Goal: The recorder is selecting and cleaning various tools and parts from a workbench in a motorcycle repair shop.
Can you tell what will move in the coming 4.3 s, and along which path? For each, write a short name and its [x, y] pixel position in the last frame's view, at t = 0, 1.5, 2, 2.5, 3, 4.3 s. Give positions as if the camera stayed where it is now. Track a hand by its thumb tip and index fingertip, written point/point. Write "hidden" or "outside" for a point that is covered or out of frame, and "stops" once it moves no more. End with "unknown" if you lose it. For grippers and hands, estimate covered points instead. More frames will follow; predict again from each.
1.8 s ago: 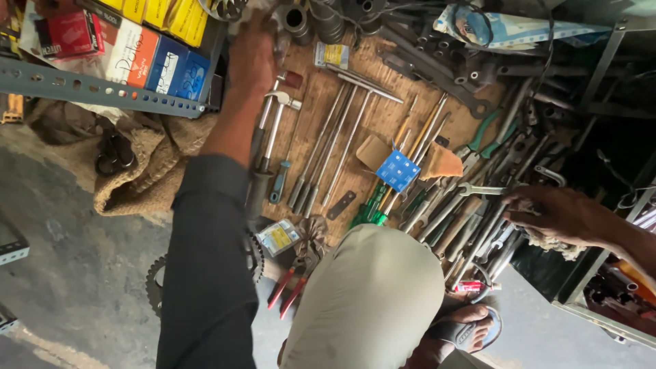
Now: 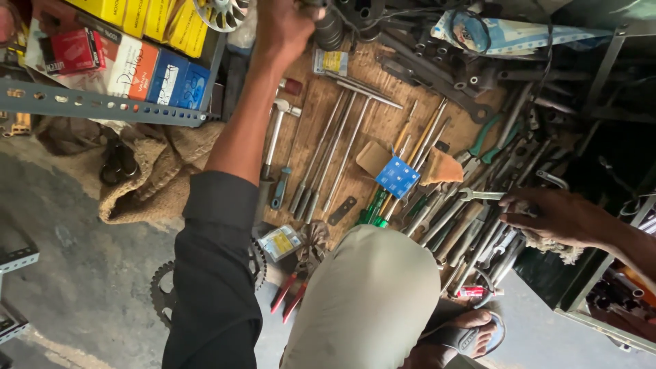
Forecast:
dirty beige wiping rag: [549, 242] [551, 249] [548, 234] outside outside outside
right hand: [504, 218]/[508, 207] [507, 224]/[512, 213] [529, 183]/[525, 204] outside outside outside

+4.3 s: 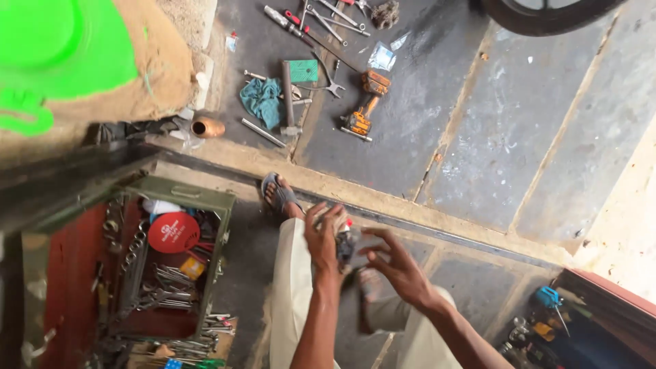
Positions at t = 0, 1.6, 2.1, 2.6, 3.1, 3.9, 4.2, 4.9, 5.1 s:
dirty beige wiping rag: [343, 244] [294, 130] [291, 187] [246, 245] [232, 250] [234, 243] [242, 242] [294, 203] [300, 222]
pliers with curved dull red handles: hidden [321, 44] [326, 178] [188, 201] [153, 210] [199, 182] [196, 192] stops
short steel rod: [263, 132] [263, 132] [263, 132] [263, 132] [263, 132] [263, 132] [263, 132] [263, 132] [254, 82]
left hand: [335, 217]/[331, 204] [291, 122]/[289, 132] [277, 169]/[279, 176] [235, 238]/[235, 241] [226, 240]/[224, 242] [229, 231]/[230, 235] [236, 227]/[241, 230] [295, 191]/[295, 195] [296, 213]/[297, 213]
right hand: [362, 257]/[351, 243] [343, 41]/[345, 42] [339, 165]/[338, 170] [218, 184]/[235, 188] [155, 201]/[171, 203] [211, 176]/[215, 168] [206, 177]/[194, 176] [283, 93]/[285, 86] [278, 92]/[284, 84]

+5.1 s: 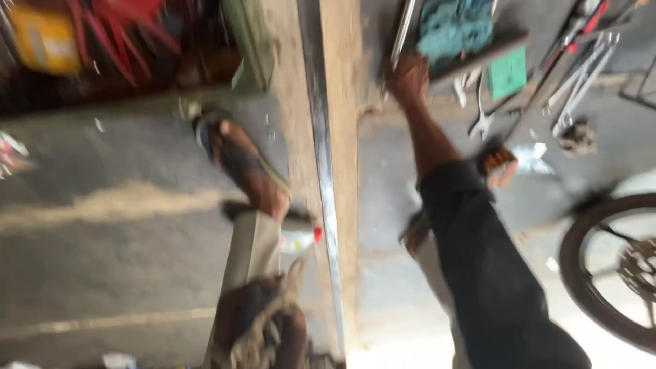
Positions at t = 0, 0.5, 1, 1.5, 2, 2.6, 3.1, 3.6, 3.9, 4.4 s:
dirty beige wiping rag: [269, 323] [194, 329] [153, 300] [94, 307] [87, 290] hidden hidden hidden [110, 324] [203, 330]
short steel rod: [403, 39] outside outside hidden hidden hidden hidden hidden hidden hidden
left hand: [275, 304]/[271, 288] [204, 304]/[192, 293] [136, 272]/[151, 272] [71, 286]/[89, 265] [65, 292]/[85, 276] [172, 315]/[170, 294] [95, 347]/[96, 325] [82, 347]/[67, 310] [94, 312]/[104, 300] [203, 316]/[208, 294]
right hand: [387, 64]/[401, 65] [331, 332]/[318, 300] outside [17, 61]/[9, 51] [82, 266]/[66, 238] outside outside outside outside [251, 361]/[241, 332]

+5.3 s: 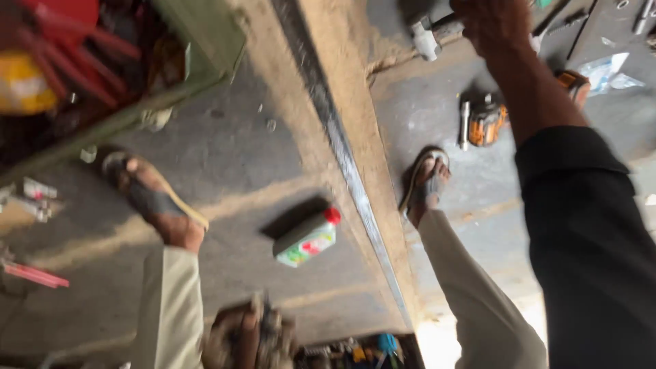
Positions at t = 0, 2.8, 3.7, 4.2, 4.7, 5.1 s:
dirty beige wiping rag: [256, 333] hidden [161, 291] [205, 272] [238, 258] [260, 249]
dark-handled hammer: [436, 8] outside hidden hidden hidden hidden
dark steel combination pliers: [548, 23] [548, 23] [548, 23] [548, 23] [482, 33] [569, 116]
left hand: [251, 316]/[258, 308] [135, 306]/[141, 291] [143, 278]/[158, 264] unknown
right hand: [457, 25]/[453, 14] outside [130, 291]/[114, 264] [452, 69]/[463, 72] [464, 51]/[470, 59] [489, 128]/[464, 120]

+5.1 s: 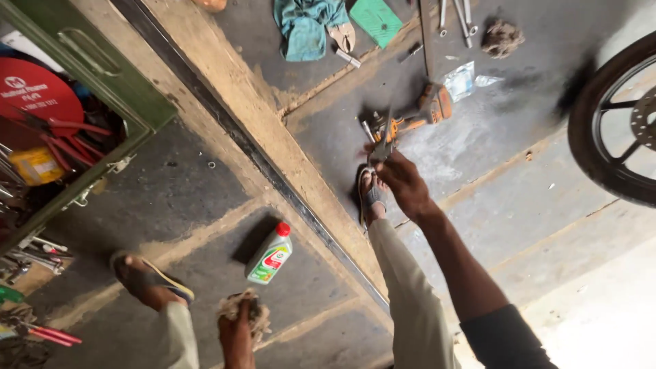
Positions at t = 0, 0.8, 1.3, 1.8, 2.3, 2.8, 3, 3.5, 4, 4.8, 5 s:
dirty beige wiping rag: [246, 313] [151, 347] outside [133, 357] [149, 339] outside outside outside [57, 368] [35, 347] [41, 367]
dark steel combination pliers: [383, 141] [200, 321] outside outside outside [245, 310] [199, 311] [190, 326] [179, 335] hidden hidden
pliers with straight bright red handles: [49, 334] [49, 334] [49, 334] [49, 334] [49, 334] [49, 334] outside outside [21, 355] outside outside
left hand: [246, 297]/[249, 298] [129, 355]/[142, 331] outside/[139, 366] [129, 344]/[138, 360] [140, 326]/[150, 333] outside [85, 366]/outside outside outside [46, 343]/[19, 349] [43, 361]/[27, 367]
right hand: [385, 154]/[368, 152] [216, 339]/[213, 313] outside outside outside [245, 326]/[259, 324] [199, 339]/[216, 336] [188, 343]/[201, 353] [176, 347]/[186, 349] outside outside

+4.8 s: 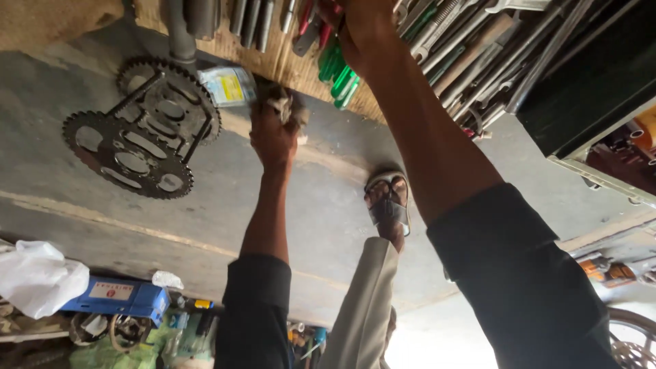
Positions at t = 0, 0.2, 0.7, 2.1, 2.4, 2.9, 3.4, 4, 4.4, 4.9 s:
dirty beige wiping rag: [285, 111] [278, 138] [272, 153] [403, 238] [474, 262] [474, 278] [485, 290] [484, 278] [454, 271] [425, 266]
metal locking pliers: hidden hidden hidden outside outside [633, 268] [560, 278] [534, 232] [449, 261] [403, 250]
left hand: [296, 118]/[272, 95] [285, 135]/[264, 122] [296, 134]/[281, 118] [406, 241]/[403, 229] [481, 253]/[481, 240] [481, 274]/[481, 262] [495, 289]/[488, 277] [501, 274]/[487, 255] [450, 248]/[453, 250] [420, 246]/[419, 248]
right hand: outside [333, 4]/[327, 12] [434, 235]/[440, 220] outside outside [646, 282]/[616, 253] [572, 292]/[538, 256] [525, 243]/[508, 230] [495, 282]/[495, 270] [464, 259]/[466, 275]

